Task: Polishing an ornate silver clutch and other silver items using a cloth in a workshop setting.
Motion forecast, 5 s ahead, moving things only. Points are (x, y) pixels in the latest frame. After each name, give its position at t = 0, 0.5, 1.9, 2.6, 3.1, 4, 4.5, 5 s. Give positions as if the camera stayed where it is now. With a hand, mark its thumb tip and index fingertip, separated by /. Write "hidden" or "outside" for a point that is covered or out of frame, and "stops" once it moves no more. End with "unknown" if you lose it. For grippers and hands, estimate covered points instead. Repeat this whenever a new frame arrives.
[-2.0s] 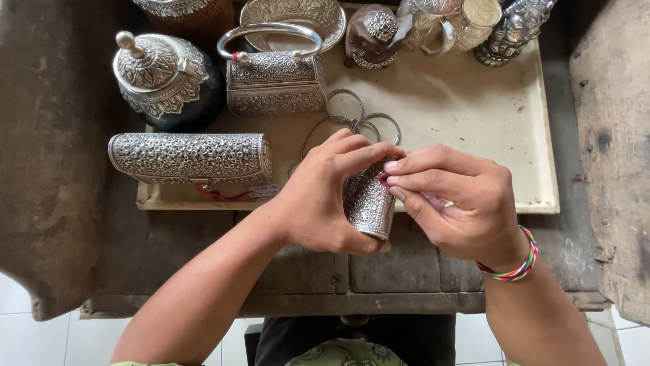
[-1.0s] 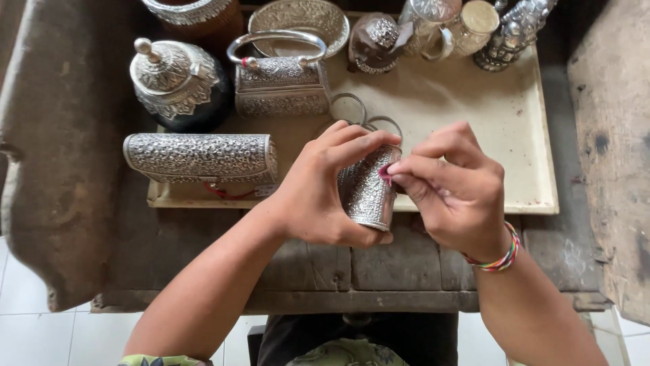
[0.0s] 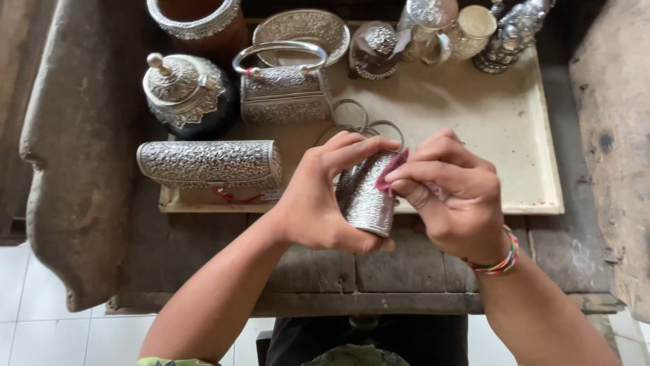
small ornate silver clutch: (370, 193) (370, 186) (367, 201) (362, 195) (360, 200) (358, 198) (355, 208) (355, 203)
maroon polishing cloth: (391, 173) (382, 194) (401, 165) (381, 214) (391, 168) (374, 200) (385, 171) (373, 226)
left hand: (389, 244)/(397, 148) (389, 241)/(397, 144) (387, 254)/(396, 151) (379, 246)/(389, 152) (380, 253)/(394, 156) (364, 247)/(389, 151) (370, 263)/(390, 161) (364, 258)/(391, 161)
right hand: (392, 181)/(391, 177) (385, 210)/(383, 204) (409, 173)/(408, 164) (409, 233)/(385, 220) (419, 185)/(393, 169) (415, 209)/(378, 197) (407, 211)/(380, 174) (390, 245)/(371, 228)

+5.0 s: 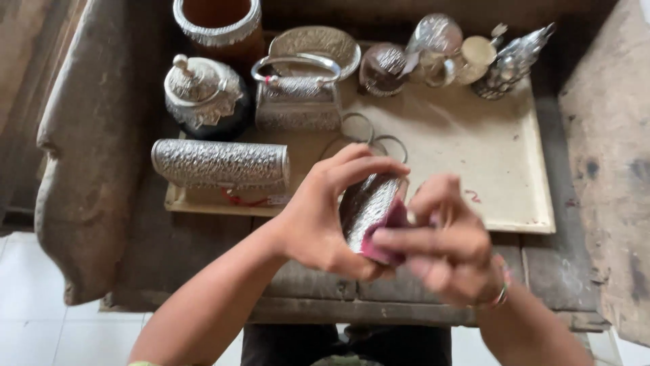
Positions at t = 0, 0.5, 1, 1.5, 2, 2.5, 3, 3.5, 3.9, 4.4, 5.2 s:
small ornate silver clutch: (371, 212) (373, 218) (382, 189) (366, 196) (380, 196) (364, 214) (349, 198) (351, 214) (354, 214) (405, 177) (352, 177)
maroon polishing cloth: (385, 236) (399, 178) (411, 183) hidden hidden hidden hidden (339, 250) (338, 257) (405, 205) (494, 136)
left hand: (378, 266)/(407, 174) (386, 272)/(401, 168) (410, 226)/(388, 138) (398, 257)/(361, 146) (408, 305)/(401, 204) (378, 224)/(391, 190) (346, 166)/(354, 166) (263, 175)/(352, 168) (263, 165)/(363, 164) (368, 177)/(370, 127) (364, 156)/(374, 139)
right hand: (400, 255)/(383, 238) (418, 209)/(405, 184) (389, 208)/(409, 168) (401, 200)/(385, 182) (361, 240)/(373, 218) (369, 260)/(381, 193) (355, 261)/(353, 190) (388, 244)/(343, 237) (399, 233)/(335, 236) (407, 227)/(392, 194) (515, 127)/(538, 105)

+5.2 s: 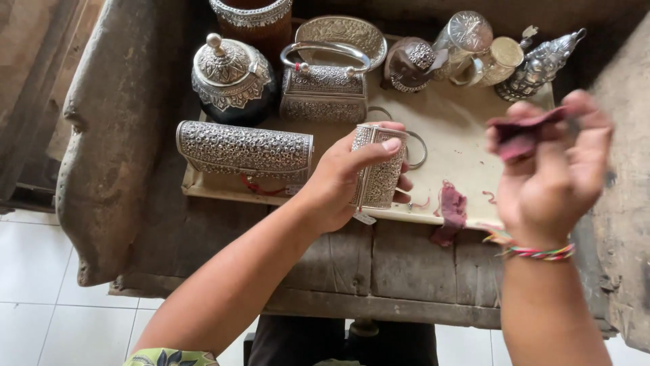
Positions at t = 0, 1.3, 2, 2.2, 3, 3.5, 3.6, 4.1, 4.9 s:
small ornate silver clutch: (378, 168) (385, 156) (377, 153) (378, 147) (378, 151) (380, 150) (378, 154) (379, 155) (374, 152)
maroon polishing cloth: (522, 135) (431, 150) (383, 126) (371, 154) (379, 165) (382, 155) (381, 140) (391, 135) (393, 124)
left hand: (394, 146)/(401, 131) (380, 103)/(406, 140) (365, 100)/(383, 128) (361, 98)/(382, 129) (364, 97)/(385, 133) (367, 97)/(393, 135) (368, 99)/(392, 131) (371, 98)/(400, 125) (367, 98)/(406, 119)
right hand: (545, 127)/(572, 106) (437, 149)/(435, 141) (382, 184)/(383, 132) (381, 209)/(376, 165) (383, 216)/(380, 169) (378, 210)/(379, 165) (382, 195)/(380, 141) (365, 199)/(385, 141) (368, 206)/(386, 141)

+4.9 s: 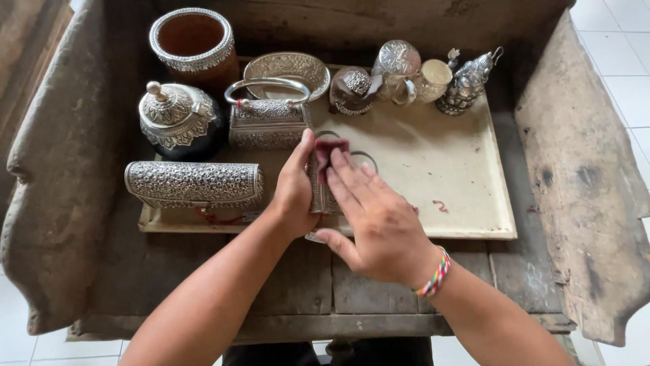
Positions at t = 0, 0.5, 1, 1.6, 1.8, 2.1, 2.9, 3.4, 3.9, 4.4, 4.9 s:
small ornate silver clutch: (323, 179) (314, 182) (302, 174) (312, 197) (296, 189) (316, 195) (333, 205) (309, 186) (333, 199) (308, 188) (323, 190)
maroon polishing cloth: (329, 155) (319, 175) (308, 182) (336, 172) (323, 170) (330, 162) (332, 160) (313, 174) (330, 163) (314, 173) (327, 162)
left hand: (309, 131)/(350, 146) (278, 138)/(333, 152) (260, 130)/(324, 150) (316, 198)/(332, 159) (273, 168)/(309, 146) (308, 177)/(333, 162) (316, 164)/(351, 167) (269, 143)/(334, 147) (321, 170)/(339, 168) (281, 156)/(307, 153) (304, 160)/(325, 158)
right hand: (314, 233)/(326, 170) (315, 256)/(319, 187) (305, 274)/(311, 198) (323, 277)/(338, 196) (319, 263)/(327, 202) (324, 248)/(334, 182) (323, 259)/(338, 173) (316, 266)/(317, 196) (326, 244)/(331, 167) (321, 258)/(322, 189) (325, 235)/(328, 163)

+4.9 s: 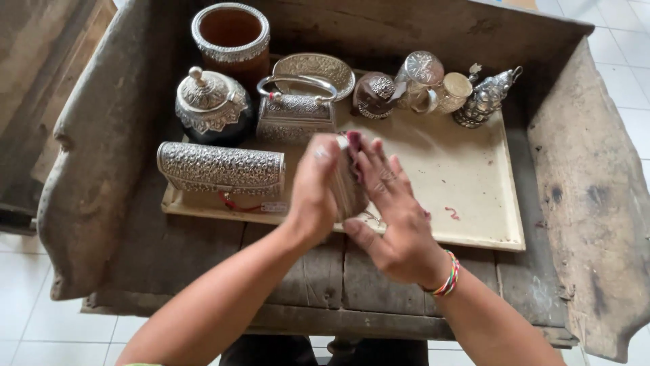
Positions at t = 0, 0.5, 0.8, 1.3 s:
small ornate silver clutch: (345, 179) (343, 178) (350, 182) (356, 190)
maroon polishing cloth: (354, 149) (366, 148) (361, 137) (380, 168)
left hand: (332, 147)/(349, 149) (318, 145)/(344, 139) (343, 164)/(359, 149) (358, 154)/(373, 151)
right hand: (346, 219)/(356, 151) (350, 227)/(363, 158) (362, 212)/(367, 151) (383, 193)/(394, 166)

